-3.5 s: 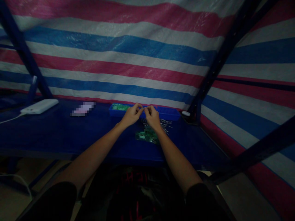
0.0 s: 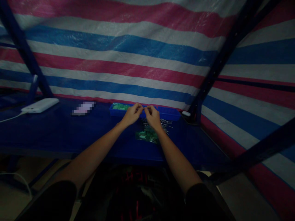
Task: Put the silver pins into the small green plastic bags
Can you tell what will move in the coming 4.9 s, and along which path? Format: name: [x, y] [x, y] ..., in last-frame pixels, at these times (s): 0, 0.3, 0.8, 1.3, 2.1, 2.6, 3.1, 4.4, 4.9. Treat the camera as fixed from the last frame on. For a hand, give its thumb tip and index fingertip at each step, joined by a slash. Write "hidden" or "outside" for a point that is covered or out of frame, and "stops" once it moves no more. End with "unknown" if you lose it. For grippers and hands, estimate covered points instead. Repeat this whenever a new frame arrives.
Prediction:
short silver pin: [144, 108] [143, 109] [144, 108] [143, 108] [143, 108] [142, 110] [147, 121] [146, 126] [147, 112]
left hand: [143, 108]/[143, 109] [141, 106]/[140, 112] [144, 110]/[144, 109] [142, 107]/[141, 111] [143, 109]/[143, 108] [142, 107]/[141, 112] [148, 116]/[149, 113] [144, 119]/[146, 121] [141, 122]/[140, 122]
right hand: [145, 108]/[145, 111] [143, 110]/[143, 110] [147, 107]/[146, 114] [145, 109]/[144, 112] [145, 109]/[143, 112] [143, 113]/[142, 106] [151, 115]/[149, 118] [148, 118]/[146, 118] [155, 112]/[156, 107]

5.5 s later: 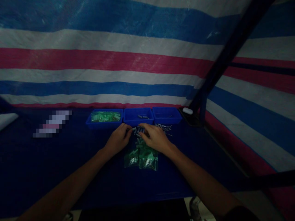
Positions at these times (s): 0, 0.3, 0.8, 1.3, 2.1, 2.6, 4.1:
left hand: [131, 131]/[132, 132] [134, 130]/[134, 138] [137, 137]/[138, 129] [136, 133]/[136, 131] [136, 135]/[137, 131] [136, 134]/[137, 131] [133, 134]/[135, 134]
right hand: [139, 134]/[137, 127] [138, 135]/[135, 132] [140, 130]/[140, 135] [137, 134]/[137, 129] [140, 130]/[140, 136] [139, 132]/[139, 135] [136, 136]/[136, 130]

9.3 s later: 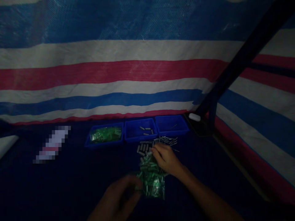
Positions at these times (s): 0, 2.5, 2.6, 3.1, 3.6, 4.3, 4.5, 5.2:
short silver pin: hidden hidden [143, 154] [144, 160] [141, 158] [142, 160] [141, 161] [152, 145]
right hand: [152, 149]/[156, 157] [148, 154]/[146, 158] [147, 153]/[148, 161] [145, 151]/[147, 162] [144, 157]/[138, 156] [142, 160]/[139, 157] [144, 159]/[144, 162] [152, 136]/[154, 151]

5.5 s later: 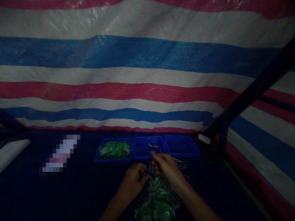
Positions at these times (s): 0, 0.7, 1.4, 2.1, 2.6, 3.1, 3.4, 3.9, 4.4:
short silver pin: [152, 153] [141, 148] stops
short silver pin: [146, 173] [144, 173] [147, 176] [147, 180] [149, 176] [151, 174] [149, 173] [149, 178] [150, 179]
left hand: [147, 175]/[149, 173] [143, 171]/[145, 178] [144, 176]/[146, 173] [143, 177]/[143, 188] [145, 177]/[147, 179] [153, 182]/[151, 173] [150, 180]/[149, 171] [146, 178]/[145, 180] [150, 184]/[151, 174]
right hand: [153, 150]/[154, 163] [149, 180]/[143, 173] [151, 179]/[149, 180] [149, 182]/[147, 181] [149, 182]/[146, 174] [152, 172]/[151, 175] [151, 173]/[152, 176] [149, 184]/[147, 178] [153, 178]/[156, 185]

